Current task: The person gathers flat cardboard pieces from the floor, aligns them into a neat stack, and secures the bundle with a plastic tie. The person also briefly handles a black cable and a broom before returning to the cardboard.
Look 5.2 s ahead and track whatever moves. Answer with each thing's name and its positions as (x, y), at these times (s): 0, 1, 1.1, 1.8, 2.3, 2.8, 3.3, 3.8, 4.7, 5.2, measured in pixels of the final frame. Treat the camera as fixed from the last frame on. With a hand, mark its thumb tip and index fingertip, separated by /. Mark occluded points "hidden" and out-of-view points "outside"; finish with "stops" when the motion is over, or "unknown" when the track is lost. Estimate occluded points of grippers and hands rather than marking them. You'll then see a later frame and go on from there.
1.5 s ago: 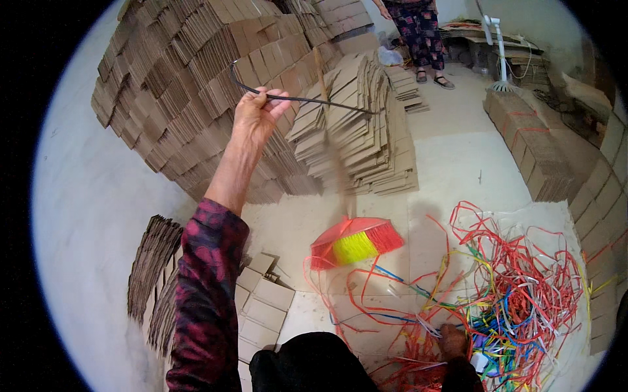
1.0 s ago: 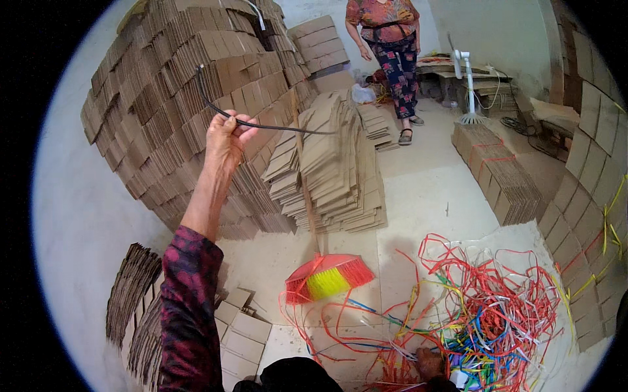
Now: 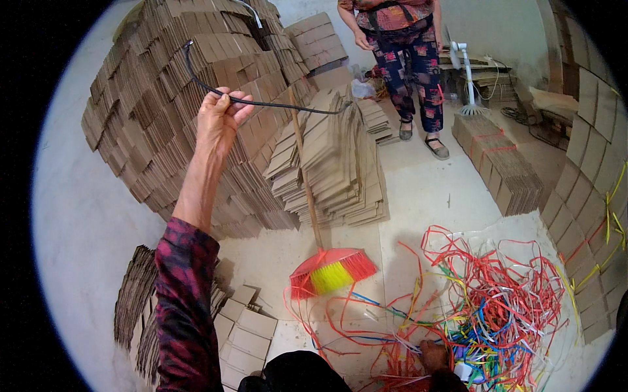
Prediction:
white plastic strap: hidden hidden hidden hidden hidden (255, 347) (255, 348) (272, 372) outside outside
white and blue knotted strap: hidden hidden hidden (365, 338) (365, 338) (351, 325) (324, 333) (320, 332) (248, 371) (209, 386)
left hand: (224, 93)/(229, 90) (233, 94)/(238, 94) (234, 94)/(238, 94) (258, 136)/(265, 139) (347, 370)/(352, 368) (261, 356)/(268, 352) (242, 343)/(248, 342) (243, 358)/(248, 355) unknown
right hand: (421, 354)/(425, 347) (423, 353)/(425, 348) (423, 353)/(425, 347) (424, 351)/(426, 346) (384, 362)/(388, 353) outside/(315, 387) (308, 372)/(310, 371) (296, 373)/(296, 372) (414, 323)/(411, 319) (331, 363)/(323, 360)

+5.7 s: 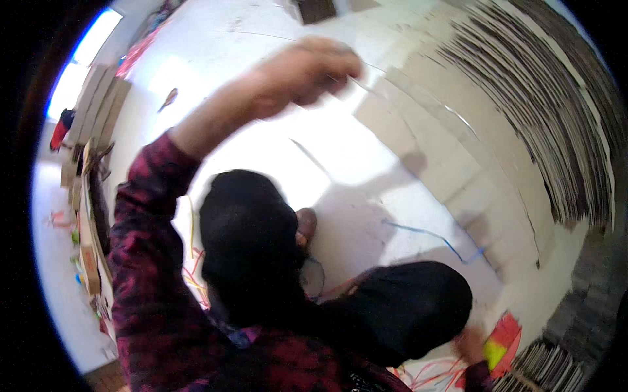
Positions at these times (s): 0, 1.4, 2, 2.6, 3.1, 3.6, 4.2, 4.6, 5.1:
white plastic strap: (446, 108) (236, 144) (235, 126) (209, 121) stops
white and blue knotted strap: (388, 222) (264, 122) (278, 154) (240, 130) (235, 124) stops
short blue strap: (320, 274) (320, 274) (320, 274) (320, 274) (320, 274) (320, 274) (320, 274) (416, 225) (446, 265)
left hand: (365, 65)/(362, 79) (180, 185)/(182, 184) (177, 206)/(180, 205) (171, 246)/(179, 246) (191, 281)/(188, 280) (236, 135)/(230, 126) (313, 199)/(315, 194) (363, 208)/(366, 208) (393, 191)/(394, 190)
right hand: (454, 335)/(460, 325) (307, 61)/(304, 60) (288, 54)/(286, 54) (294, 84)/(286, 75) (292, 72)/(278, 64) (463, 126)/(450, 96) (482, 194)/(484, 182) (432, 232)/(439, 225) (454, 272)/(454, 273)

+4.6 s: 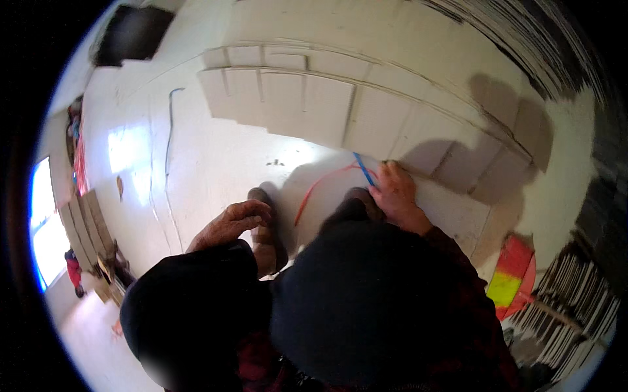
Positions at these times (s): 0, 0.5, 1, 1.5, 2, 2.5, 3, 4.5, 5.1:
short blue strap: (365, 171) (426, 200) hidden hidden hidden hidden hidden hidden hidden
stack of flat cardboard pieces: (363, 113) (363, 113) (363, 113) (363, 113) (363, 113) (363, 113) (332, 112) (356, 42) (393, 25)
left hand: (259, 221)/(266, 213) (289, 175)/(295, 168) (307, 188)/(313, 181) (327, 197)/(333, 196) (335, 199)/(343, 197) (332, 174)/(338, 175) (304, 147)/(307, 147) (332, 71)/(346, 75) outside
right hand: (373, 184)/(378, 174) (428, 215)/(429, 216) (427, 360)/(426, 362) (487, 342)/(507, 340) unknown

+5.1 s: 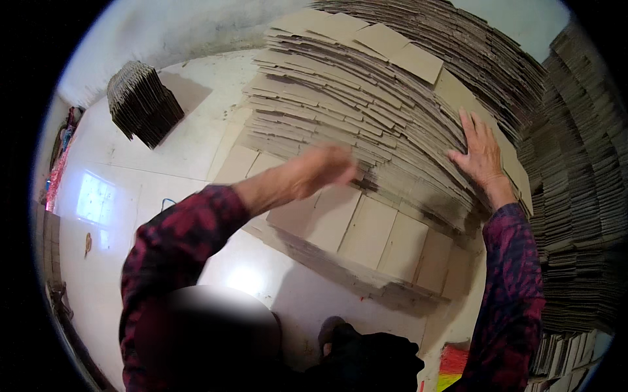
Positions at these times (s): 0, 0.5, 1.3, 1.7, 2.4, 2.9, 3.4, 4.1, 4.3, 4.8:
stack of flat cardboard pieces: (358, 230) (358, 230) (358, 230) (358, 230) (358, 230) (358, 230) (358, 230) (327, 242) (322, 226) (326, 218)
thick batch of cardboard sheets: (407, 83) (407, 83) (410, 104) (424, 109) (408, 93) (405, 104) (327, 203) hidden hidden hidden
left hand: (345, 162)/(351, 161) (375, 105)/(381, 107) (390, 97)/(390, 97) (378, 101)/(383, 103) (394, 99)/(415, 89) (378, 106)/(403, 94) (326, 226)/(346, 217) (298, 269)/(307, 266) (298, 267)/(310, 261) (318, 243)/(332, 246)
right hand: (455, 150)/(464, 107) (464, 136)/(470, 102) (453, 150)/(461, 112) (464, 161)/(467, 122) (479, 145)/(478, 104) (465, 142)/(479, 106) (383, 249)/(382, 211) (390, 242)/(391, 209) (398, 197)/(398, 172) (416, 175)/(416, 160)

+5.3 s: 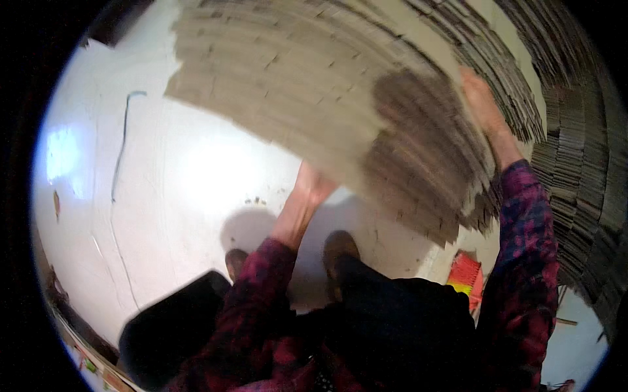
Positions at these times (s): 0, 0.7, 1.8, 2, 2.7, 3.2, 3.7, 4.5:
stack of flat cardboard pieces: (343, 108) (354, 114) (366, 165) (369, 147) (403, 173) (363, 157) (313, 129) (282, 97)
left hand: (322, 139)/(341, 133) (345, 222)/(349, 223) (403, 114)/(407, 68) (403, 99)/(401, 64) (389, 80)/(381, 63) (393, 94)/(389, 80) (287, 238)/(313, 220) (290, 167)/(300, 136)
right hand: (457, 73)/(450, 64) (441, 64)/(433, 72) (418, 122)/(427, 105) (442, 121)/(451, 110) (512, 268)/(504, 255) (505, 196)/(513, 180) (435, 116)/(444, 105) (416, 176)/(424, 144)

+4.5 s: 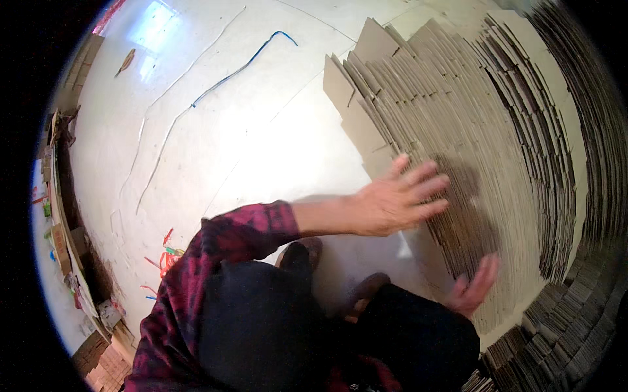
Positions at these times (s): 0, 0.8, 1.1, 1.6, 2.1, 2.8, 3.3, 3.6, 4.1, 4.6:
stack of flat cardboard pieces: (437, 157) (432, 165) (426, 166) (424, 159) (423, 163) (427, 164) (429, 169) (430, 172) stops
left hand: (411, 211)/(439, 199) (331, 60)/(347, 61) (329, 65)/(341, 70) (329, 67)/(338, 67) (329, 69)/(338, 67) (340, 66)/(348, 51) (351, 72)/(356, 72) (346, 72)/(348, 76) (359, 79)/(358, 72) (364, 74)/(369, 67)
right hand: (475, 269)/(494, 250) (426, 282)/(451, 271) (422, 281)/(442, 273) (436, 281)/(445, 270) (432, 274)/(448, 263) (460, 262)/(478, 249) (454, 267)/(469, 255) (450, 272)/(464, 259) (474, 258)/(487, 247) (469, 266)/(478, 256)

